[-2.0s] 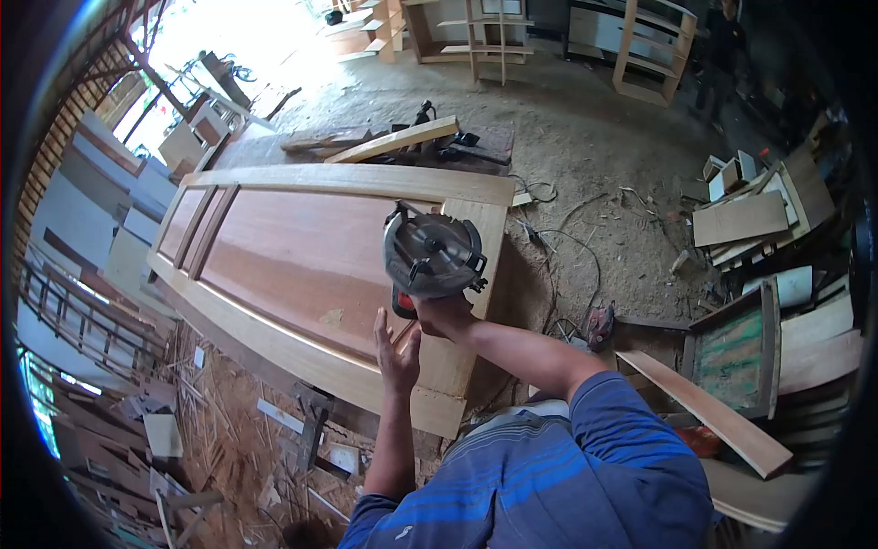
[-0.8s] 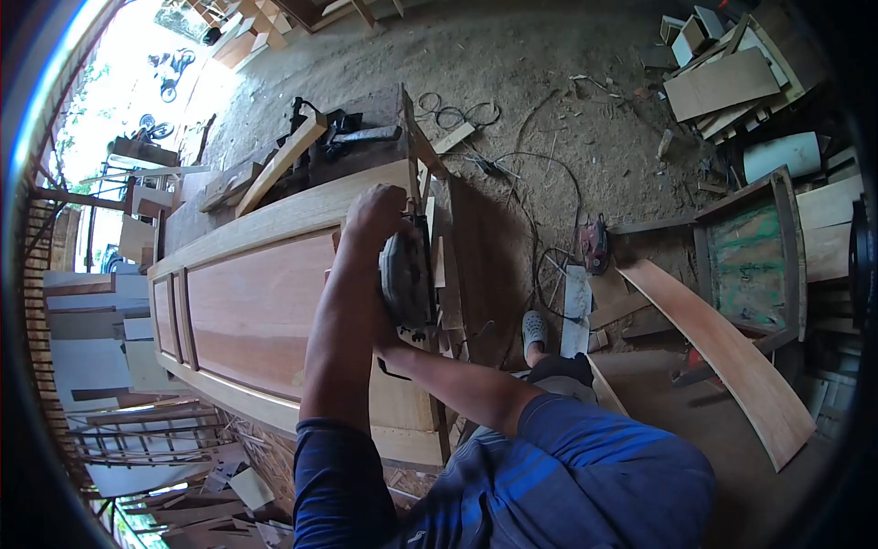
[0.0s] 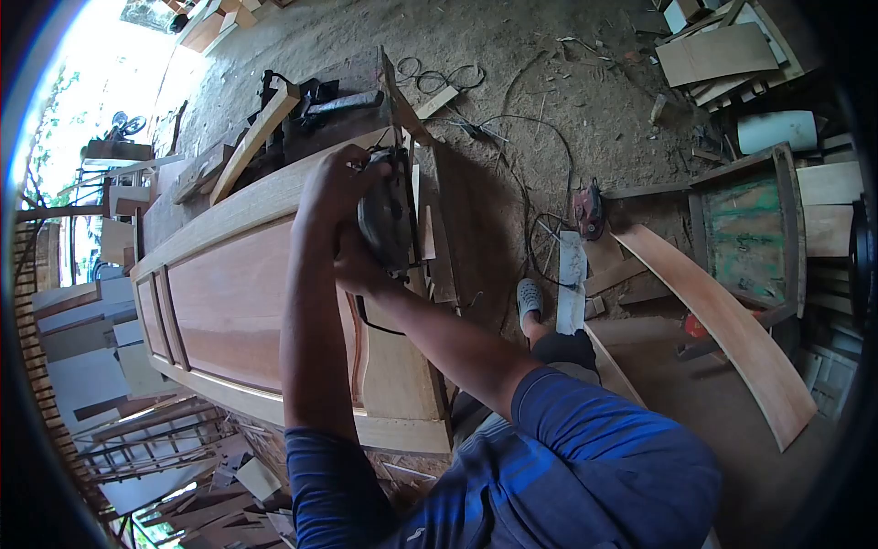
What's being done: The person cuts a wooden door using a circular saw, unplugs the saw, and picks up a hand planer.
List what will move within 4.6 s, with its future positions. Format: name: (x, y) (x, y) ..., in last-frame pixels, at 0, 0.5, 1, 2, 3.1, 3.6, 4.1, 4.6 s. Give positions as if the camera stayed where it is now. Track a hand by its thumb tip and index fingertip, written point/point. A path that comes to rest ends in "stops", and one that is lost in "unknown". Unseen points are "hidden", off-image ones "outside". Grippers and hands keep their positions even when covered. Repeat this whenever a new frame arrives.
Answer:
red and grey circular saw: (384, 213) (356, 247) (378, 245) (378, 230) (376, 220) (376, 216) (373, 208) (372, 199)
left hand: (384, 167)/(365, 160) (337, 300)/(315, 279) stops
right hand: (305, 254)/(315, 222) (310, 251)/(339, 227) (312, 261)/(337, 244) (312, 250)/(337, 236) (311, 242)/(335, 226) (311, 237)/(333, 221) (308, 230)/(333, 213) (308, 221)/(333, 203)

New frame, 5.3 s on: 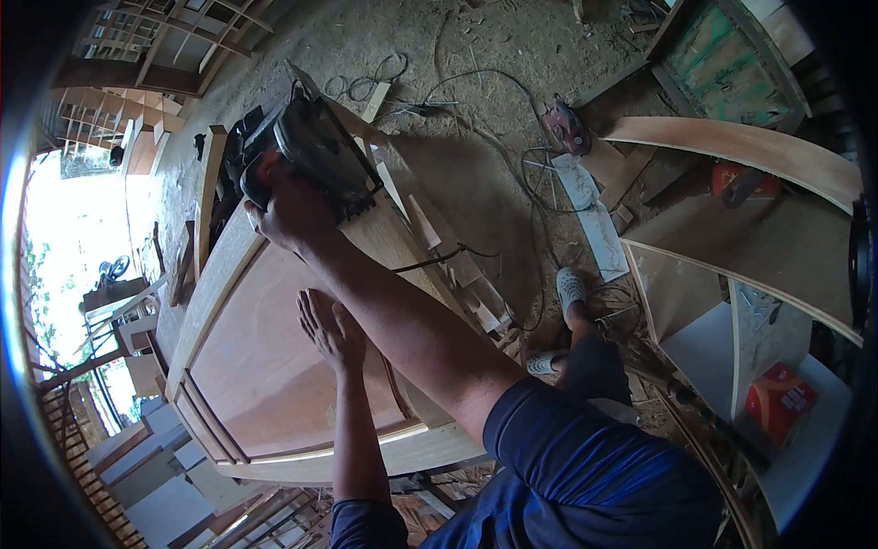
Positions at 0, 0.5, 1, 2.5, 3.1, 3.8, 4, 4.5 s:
red and grey circular saw: (309, 155) (303, 150) (299, 145) (289, 130) (281, 129) (264, 150) (264, 148) (258, 154)
left hand: (338, 307)/(309, 292) (337, 307)/(309, 292) (337, 308)/(308, 292) (335, 307)/(306, 292) (334, 306)/(305, 291) (327, 310)/(297, 299) (324, 310)/(294, 300) (314, 315)/(288, 306)
right hand: (250, 204)/(270, 177) (248, 196)/(268, 170) (243, 193)/(264, 166) (238, 176)/(257, 151) (231, 176)/(247, 141) (238, 177)/(243, 143) (245, 175)/(244, 148) (250, 178)/(244, 150)

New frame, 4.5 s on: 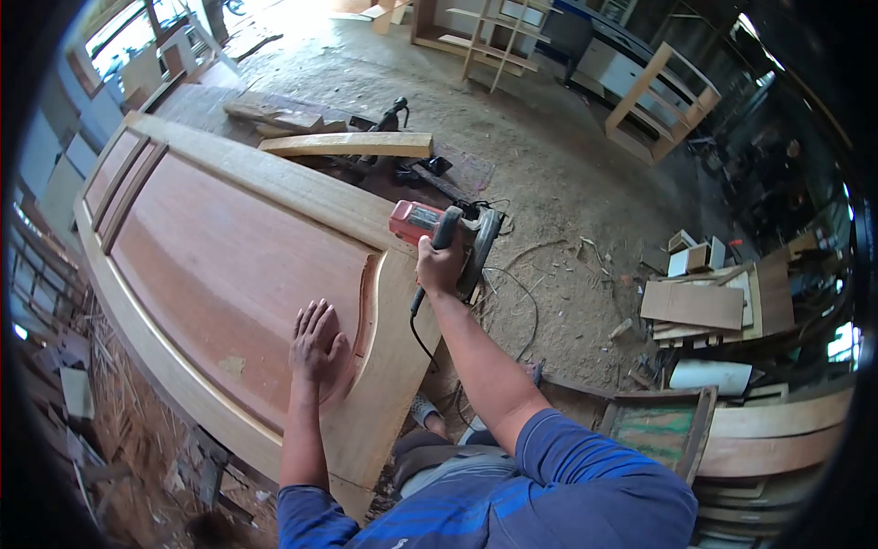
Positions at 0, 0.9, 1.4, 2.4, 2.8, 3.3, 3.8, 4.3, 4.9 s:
red and grey circular saw: (446, 236) (578, 243) (545, 241) (424, 466) (397, 507) (417, 499) (416, 480) (409, 472) (404, 467)
left hand: (339, 335)/(329, 306) (459, 300)/(443, 271) (471, 256)/(462, 248) (434, 497)/(398, 474) (385, 543)/(360, 519) (374, 531)/(398, 523) (366, 505)/(396, 513) (360, 498)/(386, 511) (362, 500)/(385, 511)
right hand: (425, 237)/(443, 218) (578, 263)/(581, 256) (577, 281)/(554, 258) (487, 468)/(465, 482) (458, 497)/(430, 520) (478, 505)/(445, 516) (470, 489)/(439, 495) (461, 477)/(432, 488) (453, 469)/(424, 480)

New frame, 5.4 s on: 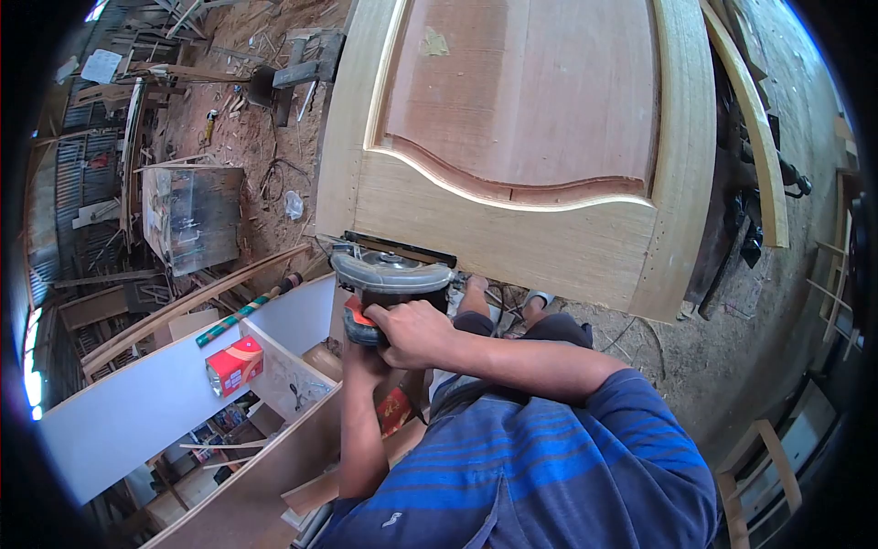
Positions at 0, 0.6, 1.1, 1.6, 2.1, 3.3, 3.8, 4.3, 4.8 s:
red and grey circular saw: (384, 281) (384, 281) (383, 279) (379, 278) (378, 277) (367, 273) (363, 272) (358, 271) (350, 269)
left hand: (390, 332)/(371, 301) (373, 316)/(361, 292) (367, 313)/(359, 291) (362, 314)/(358, 292) (358, 310)/(355, 290) (346, 305)/(348, 288) (339, 304)/(344, 288) (334, 301)/(340, 286) (326, 299)/(335, 285)
right hand: (390, 348)/(375, 316) (351, 355)/(378, 323) (350, 355)/(375, 321) (347, 353)/(373, 320) (347, 351)/(373, 320) (332, 346)/(360, 317) (326, 343)/(354, 315) (323, 339)/(346, 312) (318, 336)/(341, 310)

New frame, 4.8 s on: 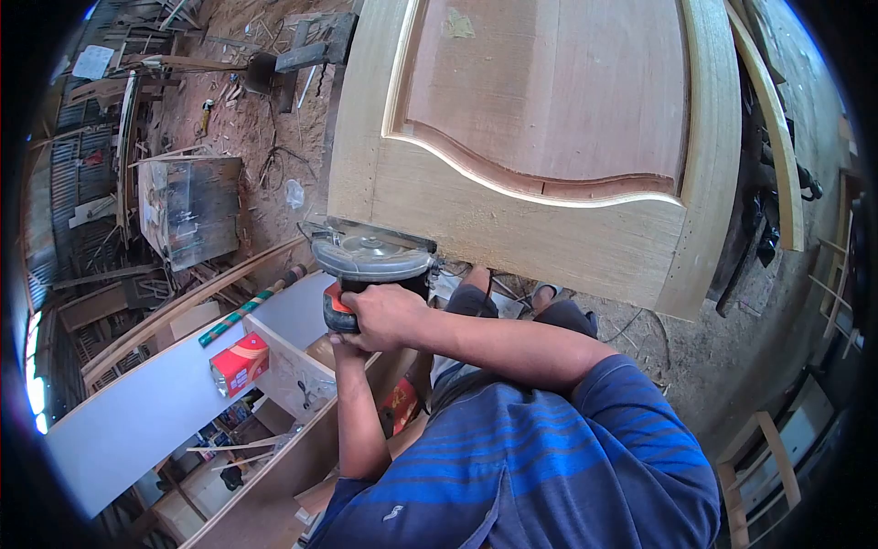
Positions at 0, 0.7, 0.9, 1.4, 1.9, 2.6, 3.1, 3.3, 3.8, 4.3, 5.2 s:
red and grey circular saw: (368, 266) (354, 262) (352, 260) (344, 257) (337, 255) (321, 252) (318, 254) (323, 254) (321, 257) (299, 272) hidden
left hand: (341, 299)/(350, 283) (329, 293)/(339, 279) (325, 291)/(336, 277) (315, 285)/(327, 273) (307, 282)/(321, 270) (300, 281)/(315, 271) (295, 276)/(314, 268) (302, 277)/(319, 268) (301, 276)/(316, 266) (335, 308)/(303, 283) (609, 435)/(610, 393)
right hand: (339, 343)/(361, 313) (323, 337)/(345, 307) (319, 335)/(340, 305) (310, 330)/(332, 301) (301, 327)/(325, 298) (287, 322)/(310, 293) (288, 333)/(309, 302) (292, 335)/(313, 302) (294, 337)/(312, 303) (291, 341)/(298, 309) outside

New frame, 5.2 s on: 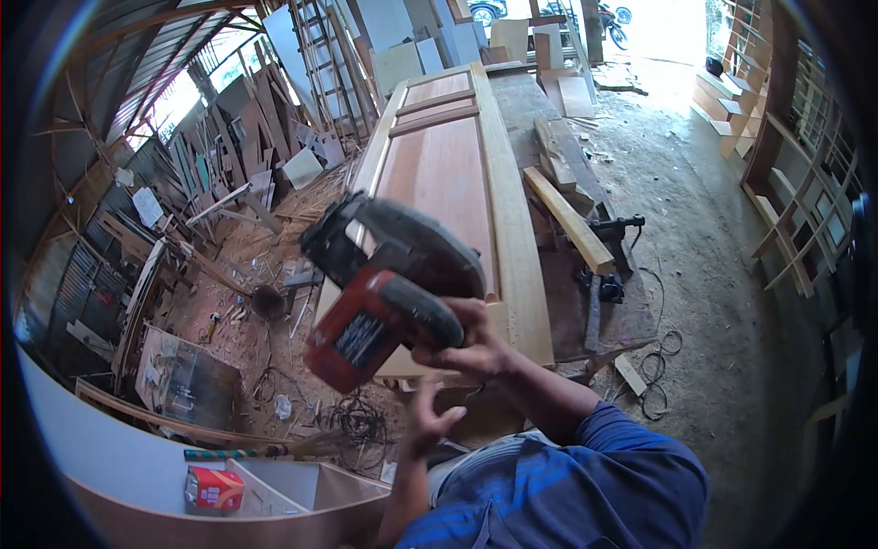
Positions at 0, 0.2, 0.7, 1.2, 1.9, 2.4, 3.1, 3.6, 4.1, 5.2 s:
red and grey circular saw: (391, 288) (495, 264) (704, 298) (733, 367) (814, 230) (815, 234) (758, 155) (692, 88) (632, 57) (546, 26)
black power cord: (460, 398) (523, 398) (576, 445) (707, 393) (691, 404) (736, 320) (725, 213) (675, 111) (630, 59) (549, 20)
left hand: (461, 409)/(442, 375) (538, 419)/(530, 417) (456, 506)/(456, 511) (745, 417)/(748, 387) outside (701, 366)/(696, 381) (728, 227)/(723, 236) (678, 112)/(676, 118) (632, 62)/(632, 64) (548, 21)/(551, 22)
right hand: (417, 357)/(407, 324) (533, 328)/(527, 309) (734, 329)/(713, 297) (755, 393)/(731, 360) (822, 250)/(818, 233) (824, 253)/(820, 237) (771, 168)/(763, 160) (702, 95)/(694, 90) (642, 60)/(636, 58) (552, 26)/(549, 27)

